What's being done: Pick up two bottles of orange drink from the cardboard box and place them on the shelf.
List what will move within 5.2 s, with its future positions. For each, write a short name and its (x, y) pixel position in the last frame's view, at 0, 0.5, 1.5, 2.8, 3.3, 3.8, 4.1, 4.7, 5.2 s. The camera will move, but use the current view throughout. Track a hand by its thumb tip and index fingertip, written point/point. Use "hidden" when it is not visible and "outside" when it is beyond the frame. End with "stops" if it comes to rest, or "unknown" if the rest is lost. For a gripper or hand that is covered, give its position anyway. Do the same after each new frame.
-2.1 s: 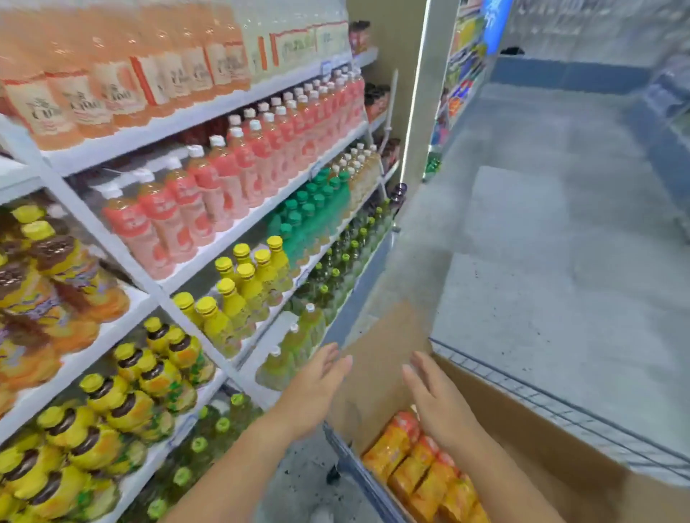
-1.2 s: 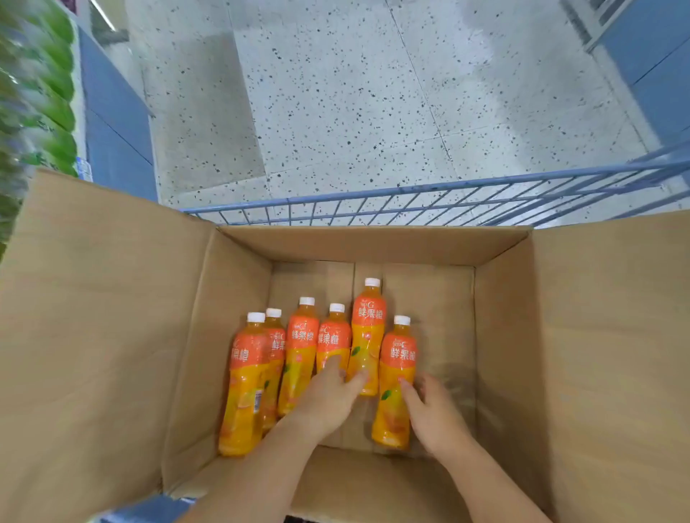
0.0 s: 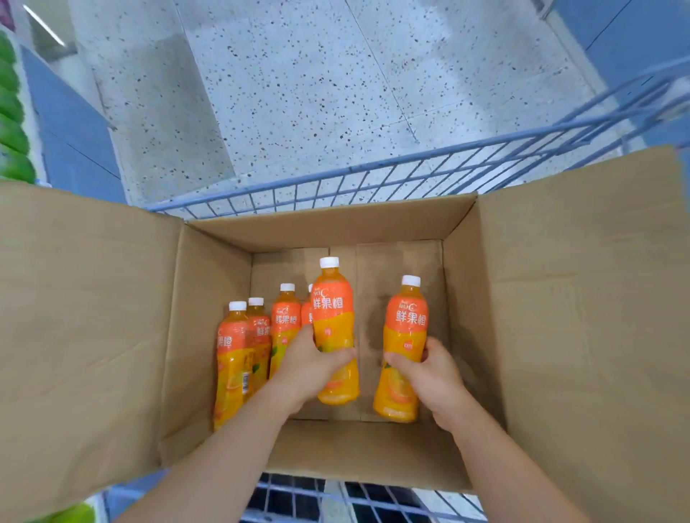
orange drink bottle: (334, 330) (201, 279) hidden hidden hidden hidden hidden hidden hidden
orange drink bottle: (403, 348) (279, 305) hidden hidden hidden hidden hidden hidden hidden
left hand: (356, 350)/(334, 329) (155, 395)/(114, 334) unknown
right hand: (384, 354)/(401, 341) (246, 354)/(278, 283) unknown

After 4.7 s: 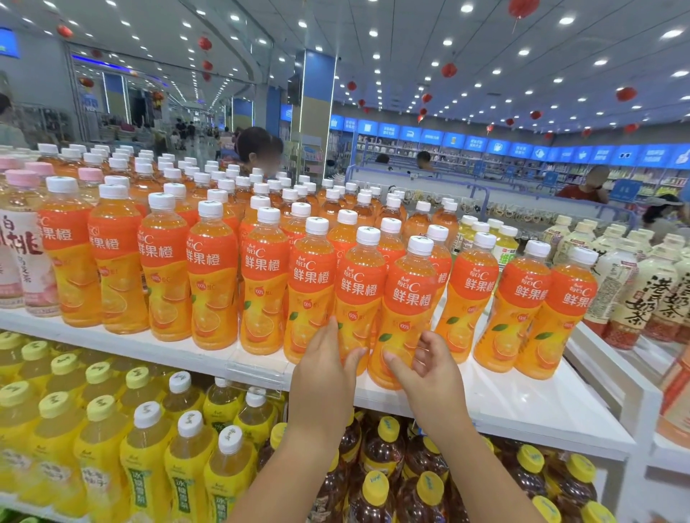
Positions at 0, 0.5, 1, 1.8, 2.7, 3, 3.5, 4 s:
orange drink bottle: (357, 301) (356, 300) (357, 301) (360, 307) outside stops
left hand: (364, 345)/(328, 310) (367, 340)/(329, 306) (368, 339)/(330, 305) (360, 342)/(334, 318) outside outside unknown
right hand: (385, 354)/(405, 330) (386, 346)/(407, 319) (385, 345)/(408, 318) (395, 343)/(403, 322) outside unknown

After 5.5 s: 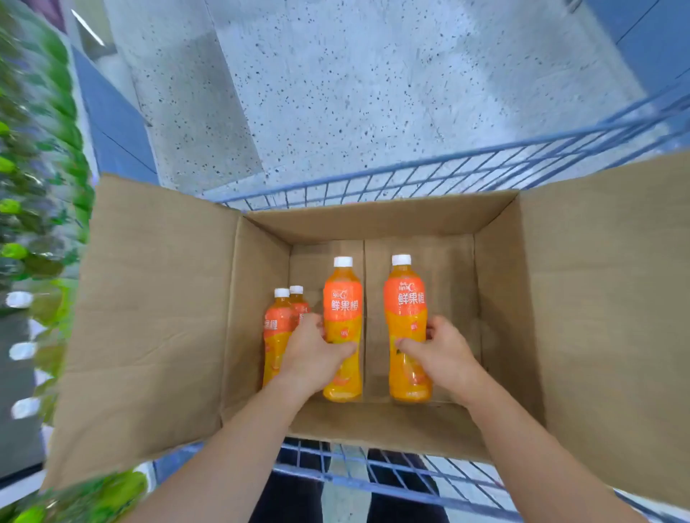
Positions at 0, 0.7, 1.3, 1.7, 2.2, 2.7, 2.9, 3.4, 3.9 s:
orange drink bottle: (343, 329) outside hidden hidden hidden hidden hidden hidden hidden
orange drink bottle: (406, 329) (261, 169) hidden hidden hidden hidden hidden hidden hidden
left hand: (357, 344)/(337, 323) (60, 445)/outside unknown
right hand: (395, 341)/(411, 326) (236, 272)/(292, 145) unknown

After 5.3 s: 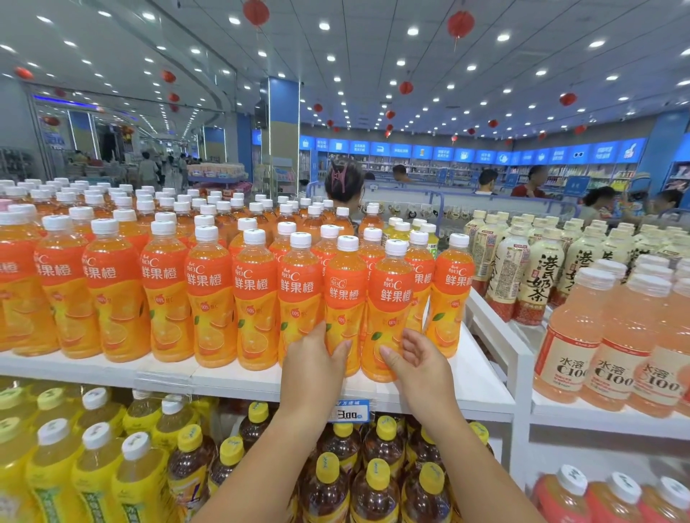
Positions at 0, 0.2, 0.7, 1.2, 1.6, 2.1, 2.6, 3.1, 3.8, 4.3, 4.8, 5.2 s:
left hand: (349, 334)/(336, 324) (350, 336)/(334, 327) (345, 337)/(326, 315) (332, 355)/(327, 330) outside/(457, 466) unknown
right hand: (382, 346)/(401, 323) (381, 346)/(401, 325) (378, 342)/(397, 323) (389, 363)/(409, 342) outside unknown

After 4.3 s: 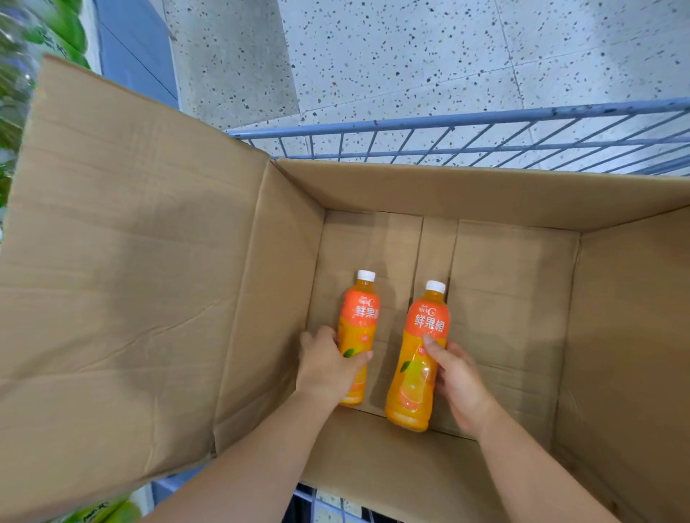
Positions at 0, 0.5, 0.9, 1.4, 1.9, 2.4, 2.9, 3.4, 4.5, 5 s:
orange drink bottle: (419, 356) (421, 355) (458, 369) hidden hidden hidden hidden hidden hidden hidden
orange drink bottle: (356, 338) (355, 341) (310, 366) hidden hidden hidden hidden hidden hidden hidden
left hand: (370, 352)/(339, 341) (367, 359)/(355, 345) (338, 394)/(332, 348) unknown
right hand: (422, 337)/(417, 337) (409, 348)/(412, 337) (437, 371)/(448, 338) unknown

